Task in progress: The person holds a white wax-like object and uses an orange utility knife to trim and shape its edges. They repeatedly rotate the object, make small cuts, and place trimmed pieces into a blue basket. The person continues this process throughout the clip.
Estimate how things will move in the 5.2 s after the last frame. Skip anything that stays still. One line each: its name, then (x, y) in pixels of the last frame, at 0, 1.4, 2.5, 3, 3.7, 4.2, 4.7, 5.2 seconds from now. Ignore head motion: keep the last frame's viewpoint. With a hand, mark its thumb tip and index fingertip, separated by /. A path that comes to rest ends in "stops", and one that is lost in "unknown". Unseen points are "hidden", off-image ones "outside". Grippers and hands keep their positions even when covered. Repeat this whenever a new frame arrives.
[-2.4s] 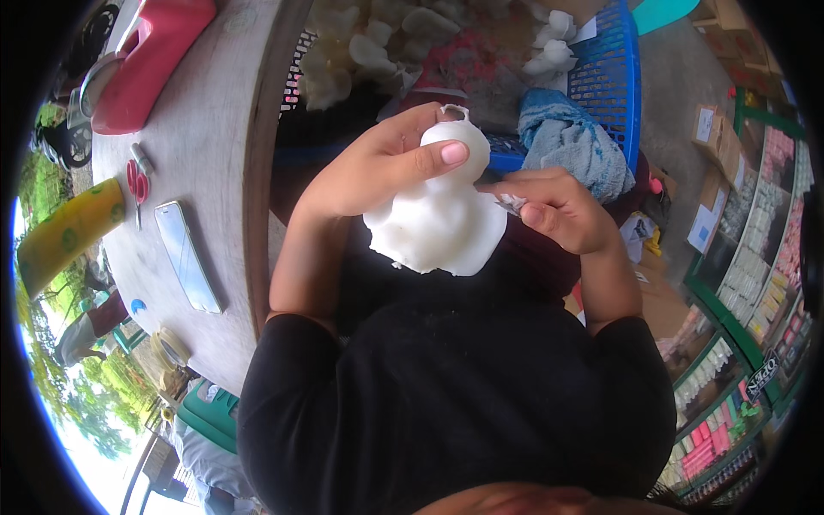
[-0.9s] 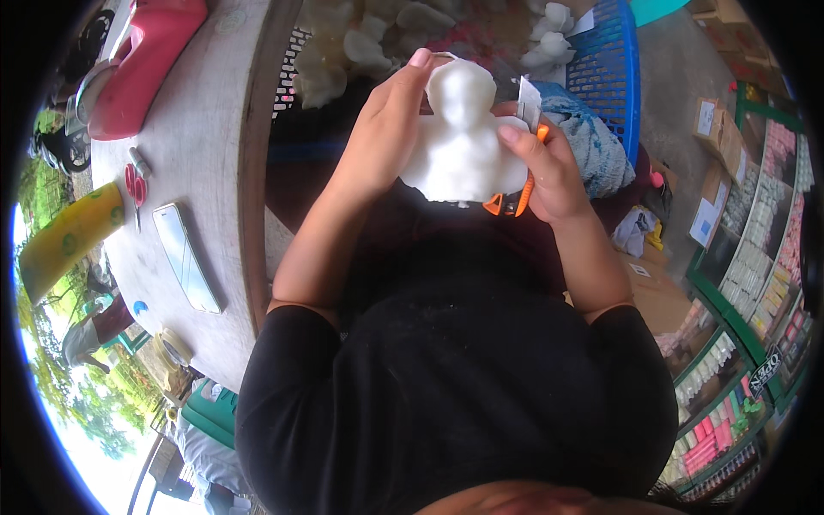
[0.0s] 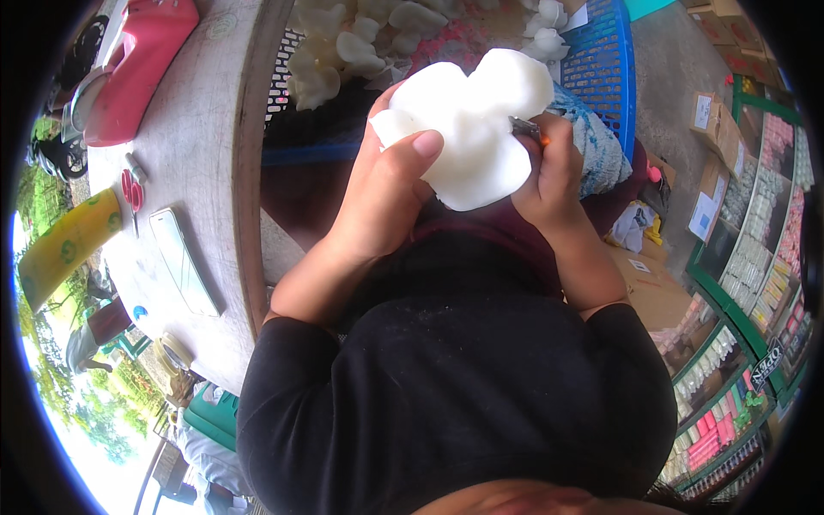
white wax angel figurine: (466, 130) (478, 140) (457, 132) (441, 116) (464, 127) (472, 134) (478, 140) (482, 146)
orange utility knife: (536, 134) (535, 143) (523, 156) (532, 106) (545, 141) (553, 146) stops
left hand: (435, 130)/(437, 80) (455, 150)/(448, 105) (433, 125)/(434, 88) (362, 84)/(443, 100) (390, 96)/(466, 125) (420, 112)/(477, 129) (430, 137)/(483, 137) (434, 131)/(492, 148)
right hand: (507, 136)/(517, 115) (500, 132)/(521, 118) (512, 156)/(497, 132) (526, 117)/(529, 68) (528, 127)/(522, 76) (531, 134)/(531, 76) (524, 129)/(524, 87) (528, 131)/(545, 73)

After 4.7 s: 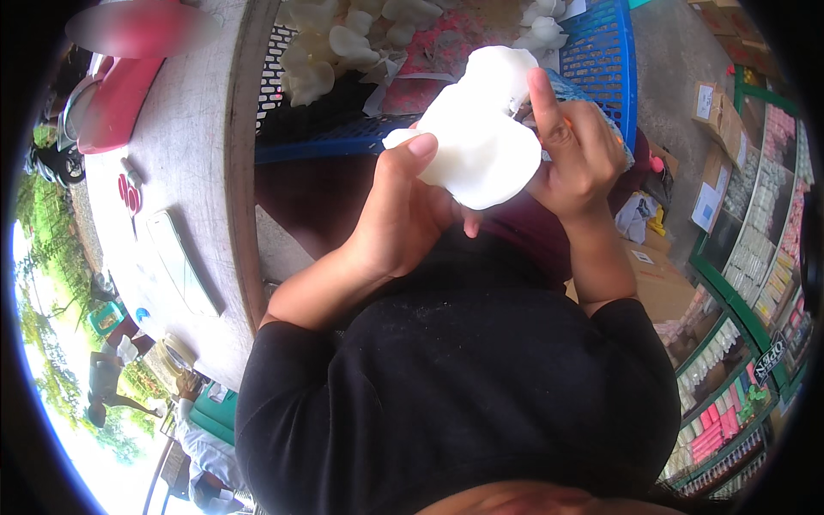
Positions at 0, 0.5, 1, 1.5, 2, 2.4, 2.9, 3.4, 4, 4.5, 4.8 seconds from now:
white wax angel figurine: (472, 133) (478, 139) (475, 138) (481, 140) (483, 143) (477, 135) (467, 135) (457, 141) (443, 139) (433, 118) (449, 129)
orange utility knife: (551, 134) (551, 135) (556, 141) (551, 138) (555, 145) (550, 133) (558, 134) (560, 145) (561, 142) (538, 145) (529, 141)
left hand: (422, 131)/(479, 129) (425, 124)/(489, 140) (423, 127)/(484, 130) (444, 164)/(465, 114) (449, 169)/(459, 112) (453, 172)/(441, 104) (444, 174)/(426, 93) (434, 188)/(423, 89) (419, 195)/(396, 74) (374, 86)/(436, 104) (383, 96)/(453, 119)
right hand: (521, 120)/(520, 76) (525, 121)/(542, 61) (531, 140)/(541, 63) (527, 123)/(536, 73) (534, 127)/(553, 64) (541, 131)/(552, 65) (550, 143)/(551, 69) (555, 158)/(546, 80) (557, 153)/(535, 79) (556, 120)/(526, 108) (534, 118)/(526, 107)

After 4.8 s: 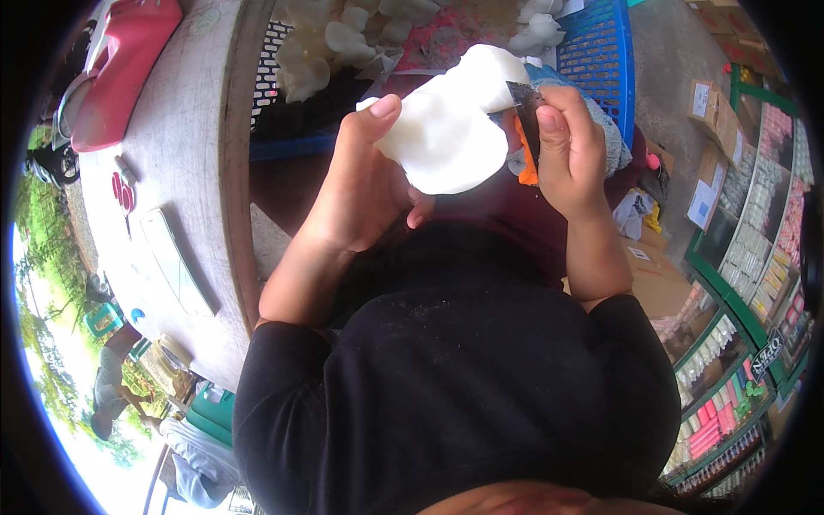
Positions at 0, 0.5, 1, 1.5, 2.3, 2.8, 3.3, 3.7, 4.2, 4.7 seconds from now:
white wax angel figurine: (448, 122) (464, 130) (470, 133) (475, 133) (484, 133) (484, 131) (481, 131) (470, 108) (417, 84) (449, 121)
orange utility knife: (528, 135) (537, 129) (537, 125) (550, 119) (542, 107) (538, 105) (537, 111) (533, 132) (545, 81) (532, 117)
left hand: (382, 88)/(451, 113) (415, 104)/(472, 115) (440, 115)/(472, 120) (442, 119)/(473, 113) (443, 116)/(481, 126) (436, 112)/(481, 129) (455, 123)/(478, 126) (444, 92)/(452, 89) (360, 67)/(413, 69) (388, 120)/(452, 117)
right hand: (533, 112)/(525, 102) (533, 121)/(531, 116) (519, 125)/(525, 117) (536, 120)/(541, 115) (528, 113)/(532, 107) (525, 110)/(531, 108) (522, 118)/(532, 113) (517, 103)/(509, 103) (539, 59)/(521, 28) (506, 113)/(515, 49)

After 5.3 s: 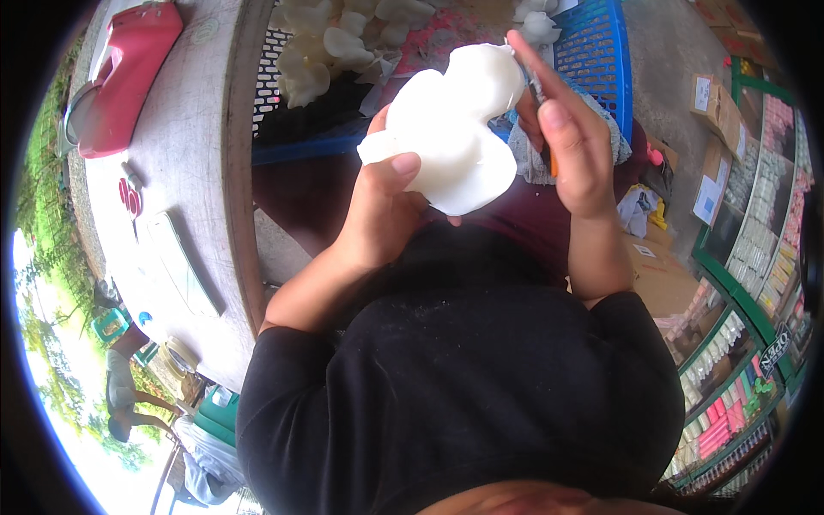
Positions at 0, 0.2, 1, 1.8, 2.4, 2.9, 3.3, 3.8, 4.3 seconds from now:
white wax angel figurine: (445, 130) (433, 118) (426, 144) (403, 158) (407, 158) (395, 154) (396, 159) (405, 159) (407, 179)
orange utility knife: (546, 122) (552, 118) (540, 166) (530, 160) (528, 172) (534, 190) (521, 207) (521, 195) (517, 222)
left hand: (414, 160)/(423, 99) (408, 153)/(407, 84) (378, 173)/(396, 79) (356, 193)/(385, 67) (329, 146)/(395, 68) (317, 146)/(382, 62) (318, 149)/(385, 69) (334, 158)/(387, 70) (340, 196)/(396, 86)
right hand: (550, 98)/(520, 44) (563, 89)/(523, 45) (526, 169)/(504, 93) (556, 154)/(531, 138) (557, 193)/(488, 106) (549, 225)/(493, 127) (528, 229)/(477, 146) (517, 203)/(486, 135) (519, 241)/(466, 173)

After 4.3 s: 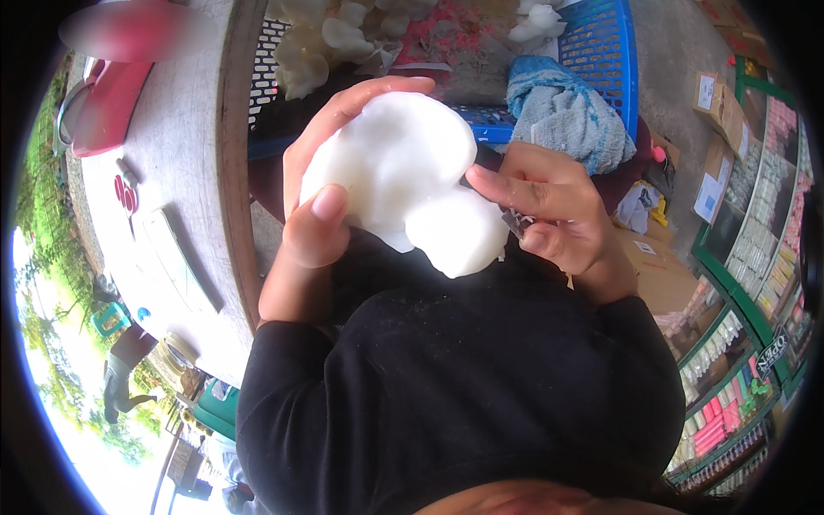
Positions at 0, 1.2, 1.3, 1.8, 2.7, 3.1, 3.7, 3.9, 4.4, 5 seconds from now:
white wax angel figurine: (407, 178) (418, 191) (421, 191) (439, 187) (454, 194) (450, 132) (431, 181) (433, 179) (415, 148) (433, 117)
orange utility knife: (521, 223) (536, 238) (536, 236) (527, 230) (512, 227) (541, 125) (530, 178) (526, 174) (564, 145) (514, 179)
left hand: (337, 198)/(397, 78) (347, 210)/(425, 92) (351, 210)/(431, 95) (379, 198)/(466, 104) (425, 198)/(495, 126) (424, 90)/(459, 54) (355, 186)/(461, 71) (372, 173)/(465, 75) (380, 155)/(423, 60) (408, 83)/(406, 60)
right hand: (523, 242)/(469, 171) (531, 263)/(483, 203) (530, 263)/(483, 205) (518, 251)/(480, 213) (506, 238)/(465, 204) (557, 129)/(499, 126) (492, 180)/(492, 151) (493, 190)/(478, 148) (581, 43)/(560, 98) (503, 131)/(488, 121)

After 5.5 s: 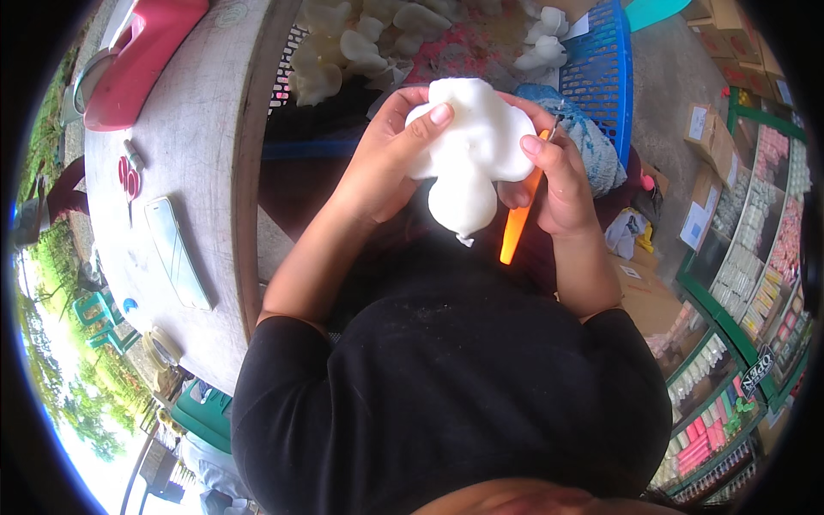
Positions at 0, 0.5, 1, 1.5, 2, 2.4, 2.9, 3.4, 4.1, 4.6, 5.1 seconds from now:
white wax angel figurine: (467, 149) (460, 122) (461, 141) (468, 163) (467, 168) (448, 131) (454, 153) (459, 156) (456, 159) (459, 174) (462, 182)
orange utility knife: (527, 193) (566, 159) (562, 180) (556, 193) (540, 180) (572, 75) (544, 178) (530, 167) (563, 172) (562, 192) (556, 169)
left hand: (442, 107)/(453, 99) (432, 169)/(432, 79) (428, 182)/(446, 87) (432, 202)/(465, 105) (422, 198)/(463, 119) (397, 151)/(441, 94) (389, 175)/(448, 94) (397, 179)/(452, 106) (384, 163)/(456, 112) (400, 143)/(458, 158) (408, 148)/(465, 172)
right hand: (527, 133)/(498, 96) (583, 142)/(538, 100) (535, 198)/(528, 107) (541, 203)/(520, 129) (528, 179)/(511, 124) (567, 92)/(566, 60) (531, 197)/(526, 117) (516, 171)/(513, 103) (535, 183)/(542, 116) (533, 205)/(518, 144) (536, 197)/(514, 141)

